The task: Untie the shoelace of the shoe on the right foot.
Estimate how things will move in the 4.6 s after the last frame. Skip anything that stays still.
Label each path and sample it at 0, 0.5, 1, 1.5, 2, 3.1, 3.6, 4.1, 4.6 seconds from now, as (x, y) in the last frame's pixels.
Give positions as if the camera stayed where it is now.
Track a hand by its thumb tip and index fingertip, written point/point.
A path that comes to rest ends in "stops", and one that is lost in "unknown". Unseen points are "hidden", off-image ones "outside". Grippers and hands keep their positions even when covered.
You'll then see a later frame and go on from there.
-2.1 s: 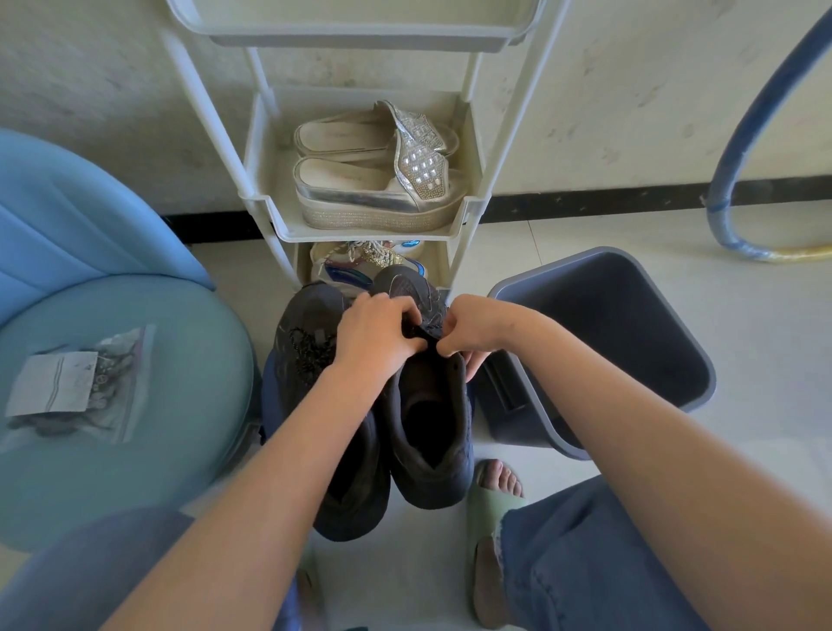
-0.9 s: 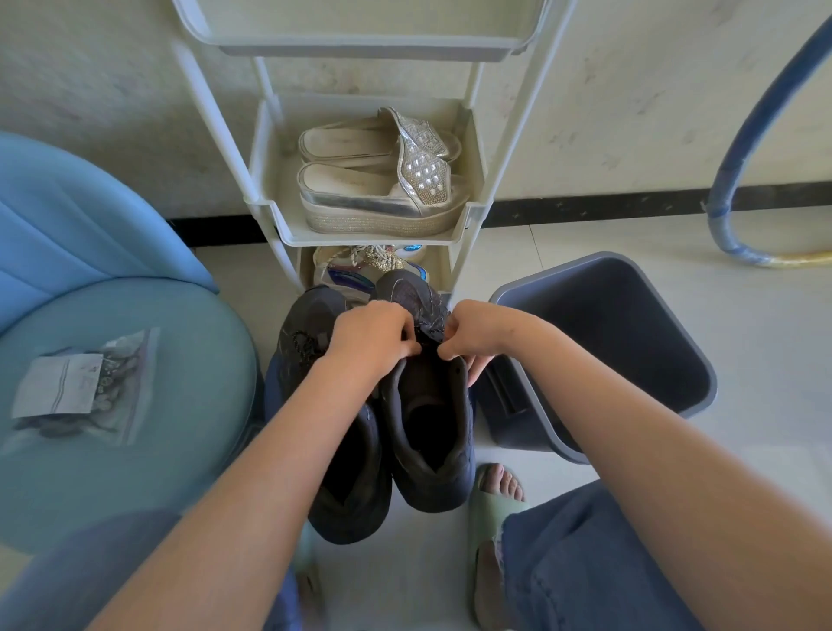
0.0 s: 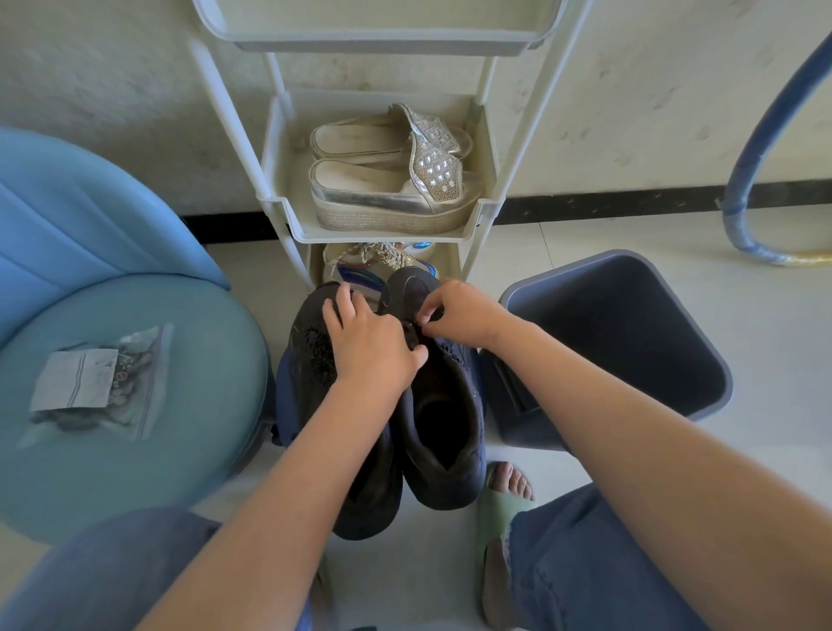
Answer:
black speckled shoelace: (419, 329) (410, 331) (410, 322) (402, 323) (415, 316) (413, 318) (441, 293) (409, 326) (409, 323)
left hand: (425, 339)/(394, 333) (397, 330)/(385, 336) (386, 329)/(374, 334) (386, 331)/(369, 333) (378, 334)/(366, 336) (383, 341)/(371, 339) stops
right hand: (423, 324)/(417, 324) (416, 314)/(409, 314) (408, 318)/(410, 306) (408, 327)/(413, 322) (424, 316)/(419, 303) (417, 300)/(412, 303) (484, 250)/(487, 243) (416, 309)/(418, 308) (421, 313)/(407, 305)

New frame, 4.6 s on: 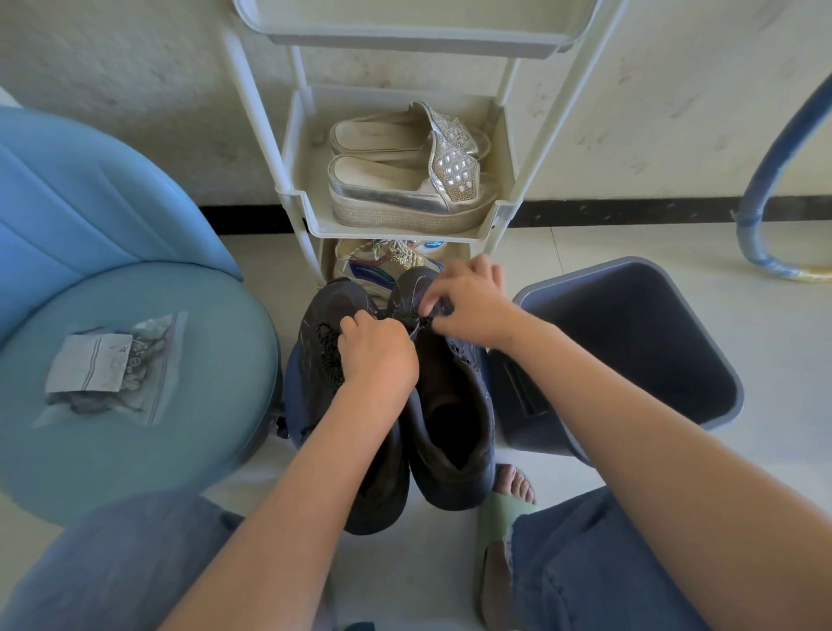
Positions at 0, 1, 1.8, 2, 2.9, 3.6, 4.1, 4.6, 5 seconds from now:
black speckled shoelace: (421, 321) (425, 329) (423, 341) (448, 356) (466, 332) (440, 327) (447, 330) (422, 322) (452, 332)
left hand: (397, 334)/(382, 333) (434, 337)/(406, 328) (404, 342)/(401, 355) (412, 334)/(399, 332) (415, 314)/(425, 295) (385, 296)/(398, 303) (442, 327)/(436, 322) (364, 285)/(385, 287) (442, 334)/(439, 330)
right hand: (434, 311)/(420, 303) (426, 320)/(423, 317) (430, 340)/(435, 346) (427, 346)/(421, 349) (484, 293)/(478, 280) (474, 362)/(483, 363) (468, 363)/(475, 368) (466, 362)/(478, 360) (467, 362)/(474, 367)

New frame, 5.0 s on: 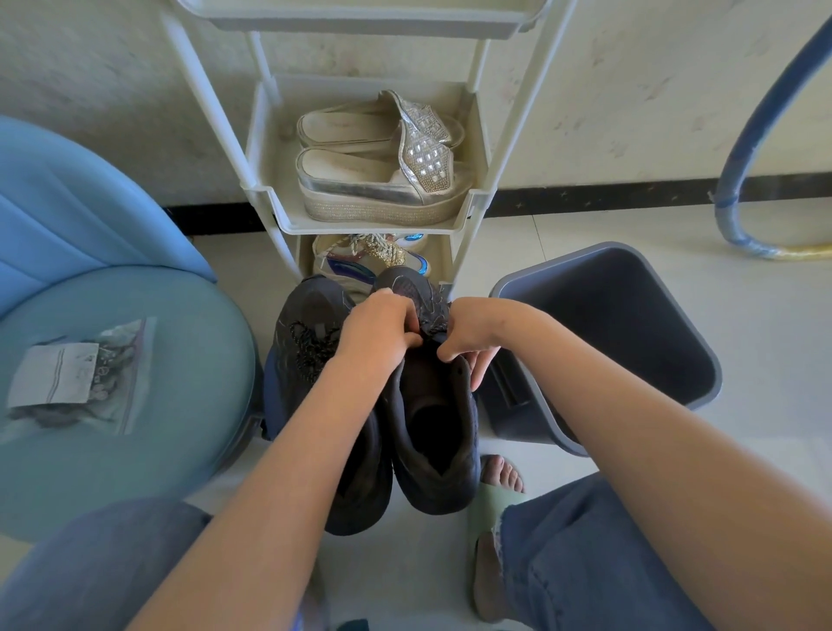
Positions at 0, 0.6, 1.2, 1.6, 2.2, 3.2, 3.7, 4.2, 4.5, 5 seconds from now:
black speckled shoelace: (430, 325) (428, 321) (418, 312) (429, 319) (427, 320) (422, 329) (452, 308) (483, 280) (461, 311) (453, 329)
left hand: (420, 328)/(417, 325) (417, 292)/(401, 299) (369, 247)/(382, 259) (410, 314)/(401, 323) (419, 329)/(407, 315) (420, 323)/(397, 295) (363, 351)/(374, 353) (361, 351)/(374, 350) (358, 355)/(368, 354) (465, 341)/(384, 307)
right hand: (447, 356)/(454, 360) (447, 357)/(454, 358) (446, 355)/(455, 356) (448, 355)/(456, 358) (449, 355)/(457, 362) (413, 327)/(439, 334) (463, 306)/(459, 312) (516, 256)/(513, 248) (445, 276)/(447, 294) (430, 317)/(463, 323)

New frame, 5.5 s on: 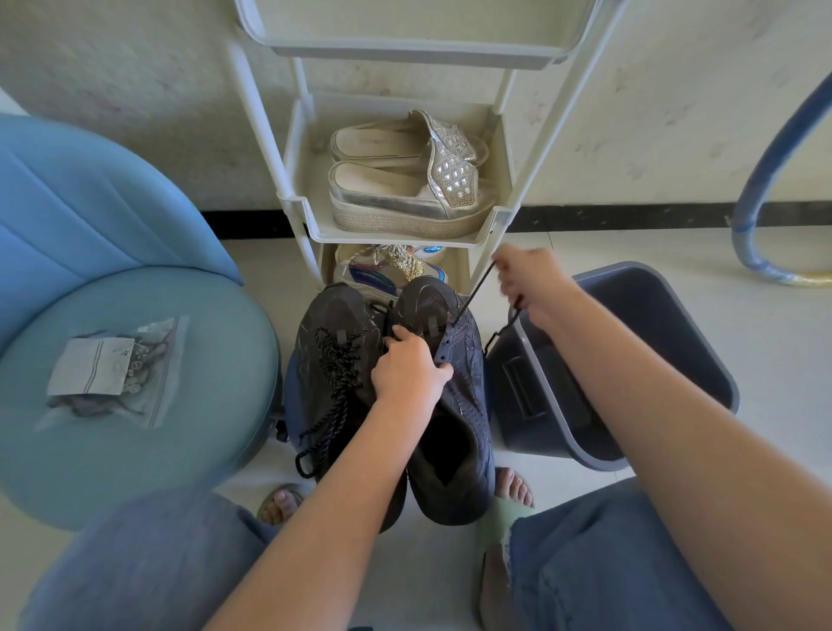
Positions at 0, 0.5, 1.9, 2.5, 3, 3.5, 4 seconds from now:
black speckled shoelace: (477, 291) (467, 322) (492, 274) (450, 325) (495, 252) (460, 303) (459, 310)
left hand: (444, 360)/(389, 318) (446, 360)/(385, 317) (441, 359)/(395, 333) stops
right hand: (494, 262)/(495, 273) (435, 288)/(452, 292) (525, 194)/(535, 213) (447, 316)/(464, 333) (520, 183)/(541, 207) (446, 335)/(470, 320) (455, 299)/(463, 308)

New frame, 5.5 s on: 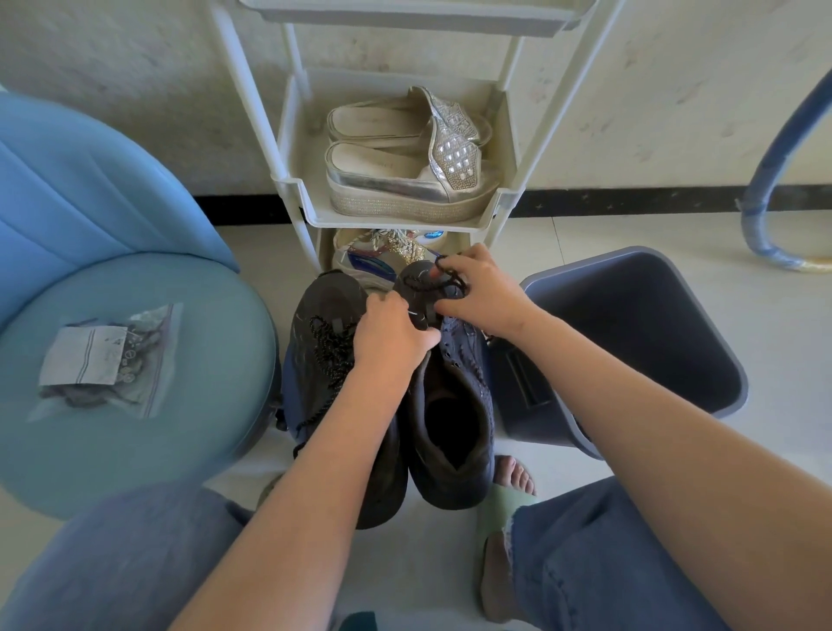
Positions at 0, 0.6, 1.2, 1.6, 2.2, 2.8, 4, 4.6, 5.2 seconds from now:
black speckled shoelace: (446, 282) (427, 306) (427, 303) (427, 305) (445, 297) (453, 286) (444, 451) (392, 397) (284, 392)
black speckled shoelace: (335, 353) (335, 353) (335, 353) (335, 353) (335, 353) (335, 353) (335, 353) (335, 353) (323, 393)
left hand: (434, 326)/(403, 301) (415, 319)/(405, 304) (418, 314)/(404, 321) (399, 313)/(395, 330) (401, 312)/(396, 325) (459, 343)/(407, 281) (423, 329)/(436, 330) (416, 339)/(418, 309) (336, 391)/(335, 364)
right hand: (435, 301)/(432, 267) (430, 307)/(431, 299) (424, 317)/(424, 316) (424, 319)/(421, 308) (437, 308)/(433, 301) (453, 301)/(456, 305) (467, 348)/(488, 356) (436, 296)/(460, 294) (344, 372)/(338, 365)

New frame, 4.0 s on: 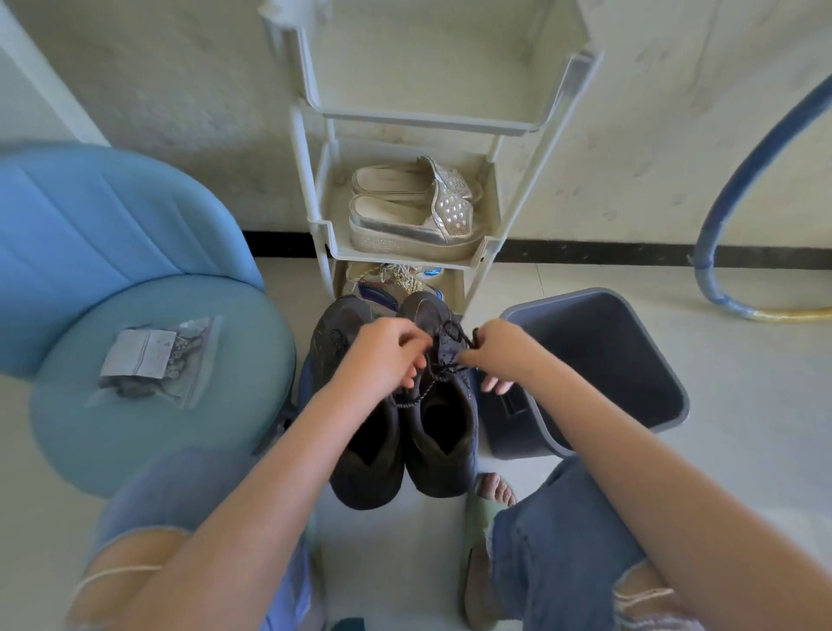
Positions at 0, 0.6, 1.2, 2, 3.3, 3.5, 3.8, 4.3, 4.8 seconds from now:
black speckled shoelace: (441, 358) (413, 340) (359, 329) stops
black speckled shoelace: (338, 347) (338, 347) (347, 383) (351, 375) (355, 372) (351, 370) (346, 361) (358, 353) (352, 345)
left hand: (424, 336)/(434, 339) (417, 346)/(419, 324) (351, 387)/(351, 366) (344, 371)/(344, 365) (352, 384)/(353, 378) (333, 373)/(343, 379) (346, 374)/(356, 374) (309, 340)/(294, 316) (368, 387)/(335, 361)
right hand: (458, 356)/(474, 364) (434, 315)/(453, 315) (358, 371)/(353, 366) (357, 371)/(353, 364) (366, 373)/(361, 366) (360, 375)/(364, 370) (360, 374)/(368, 369) (422, 275)/(410, 284) (357, 313)/(376, 319)

